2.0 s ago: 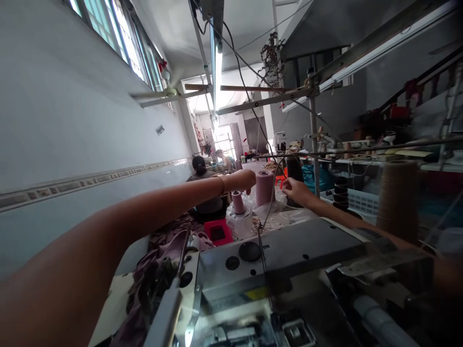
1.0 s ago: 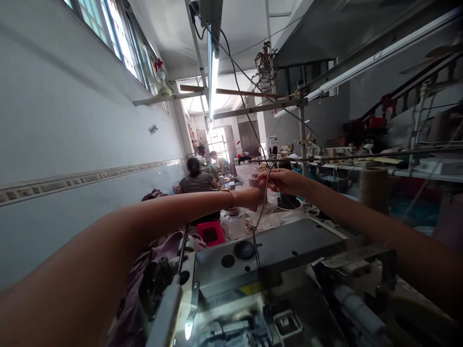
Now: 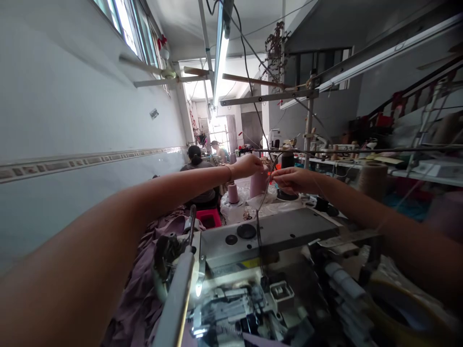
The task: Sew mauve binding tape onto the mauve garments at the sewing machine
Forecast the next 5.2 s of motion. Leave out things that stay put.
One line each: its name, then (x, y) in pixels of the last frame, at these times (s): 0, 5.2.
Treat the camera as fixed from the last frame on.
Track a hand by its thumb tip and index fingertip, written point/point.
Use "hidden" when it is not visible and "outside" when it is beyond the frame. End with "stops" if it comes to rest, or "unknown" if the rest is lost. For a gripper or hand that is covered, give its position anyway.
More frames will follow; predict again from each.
thin sewing thread: (268, 173) outside
left hand: (263, 170)/(262, 174) outside/(138, 341)

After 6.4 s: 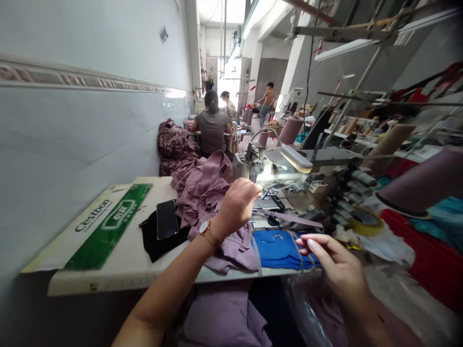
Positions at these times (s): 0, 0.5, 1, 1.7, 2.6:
thin sewing thread: (279, 215) (260, 244) (249, 267) (260, 258) (257, 261)
left hand: (254, 194)/(259, 200) (273, 295)/(272, 292) (249, 261)/(253, 251) (265, 324)/(262, 321) (247, 243)/(259, 246)
right hand: (310, 241)/(304, 241) (263, 218)/(258, 208) (256, 290)/(253, 301) (264, 214)/(257, 207) (267, 295)/(260, 296)

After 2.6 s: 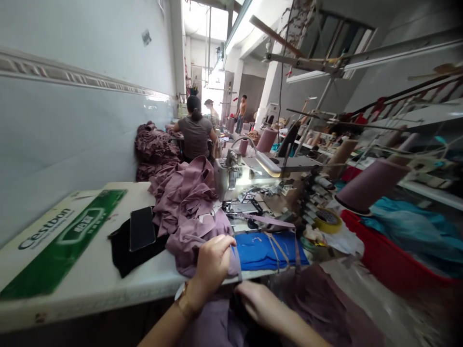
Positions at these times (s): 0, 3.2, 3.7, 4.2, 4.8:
mauve garment: (197, 241) (169, 219) (165, 221) (169, 213) (166, 216)
left hand: (227, 247)/(238, 249) (212, 216)/(219, 213) (218, 206)/(221, 206) (211, 226)/(211, 231) (218, 227)/(217, 234)

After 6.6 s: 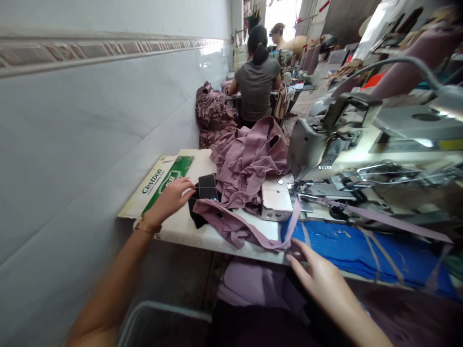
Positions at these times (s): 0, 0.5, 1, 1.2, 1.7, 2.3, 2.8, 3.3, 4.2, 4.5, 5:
mauve garment: (228, 224) (231, 225) (244, 230) (245, 231) (248, 224) (244, 228) (277, 261) stops
thin sewing thread: hidden hidden hidden hidden hidden hidden (301, 237) (314, 251) (317, 266) (320, 267) (306, 265)
left hand: (195, 190)/(194, 192) (223, 204)/(226, 205) (241, 191)/(239, 195) (246, 187)/(242, 192) (247, 173)/(247, 177) (231, 179)/(236, 174) (315, 227)/(320, 218) (296, 260)/(308, 265) (298, 246)/(307, 257) (314, 333)/(308, 328) (316, 232)/(314, 204)
right hand: (290, 255)/(289, 244) (235, 215)/(231, 214) (260, 208)/(261, 214) (260, 209)/(260, 216) (259, 210)/(255, 212) (329, 231)/(338, 217) (293, 259)/(283, 254) (345, 254)/(329, 240) (339, 301)/(320, 289) (341, 232)/(323, 214) (306, 328)/(305, 335)

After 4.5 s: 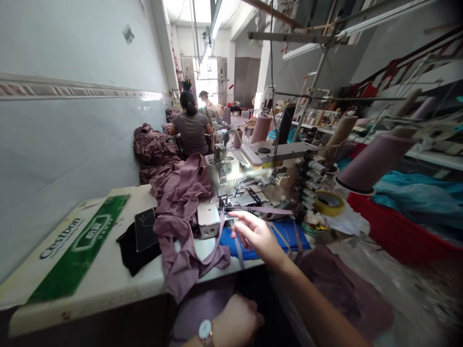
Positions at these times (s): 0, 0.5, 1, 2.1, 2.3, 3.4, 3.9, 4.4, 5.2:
thin sewing thread: (242, 260) (234, 264) (244, 268) (235, 263) (249, 261) (247, 262) (212, 249) (224, 252) (233, 242)
left hand: (256, 330)/(252, 329) (221, 228)/(223, 211) (251, 320)/(259, 309) (210, 256)/(217, 252) (228, 267)/(234, 266) (236, 268)/(228, 279) (212, 248)/(200, 262) (221, 251)/(217, 264) (236, 263)/(239, 256)
right hand: (236, 223)/(229, 216) (252, 331)/(252, 341) (245, 244)/(239, 230) (274, 284)/(275, 296) (268, 260)/(268, 267) (263, 248)/(263, 255) unknown

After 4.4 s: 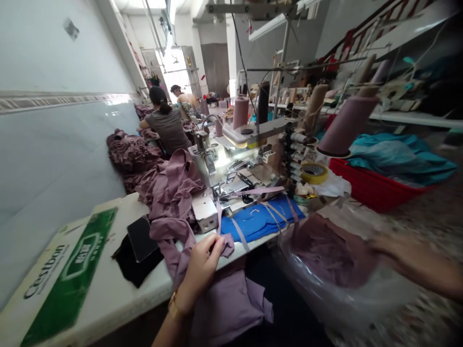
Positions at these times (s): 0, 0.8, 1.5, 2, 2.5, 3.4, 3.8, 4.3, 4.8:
thin sewing thread: (226, 239) (232, 227) (239, 263) (242, 245) (226, 216) (225, 219) (222, 220) (223, 223) (221, 226)
left hand: (222, 238)/(220, 252) (239, 246)/(241, 238) (231, 253)/(231, 260) (201, 283)/(205, 290) (232, 225)/(235, 232) (222, 216)/(224, 227) (214, 217)/(219, 234) (219, 222)/(222, 230) (218, 220)/(219, 239)
right hand: (343, 233)/(340, 226) (229, 217)/(220, 214) (249, 264)/(241, 270) (278, 222)/(275, 220) (227, 205)/(218, 216) (233, 225)/(227, 221) (230, 225)/(228, 227) (227, 227)/(227, 228) (227, 234)/(223, 229)

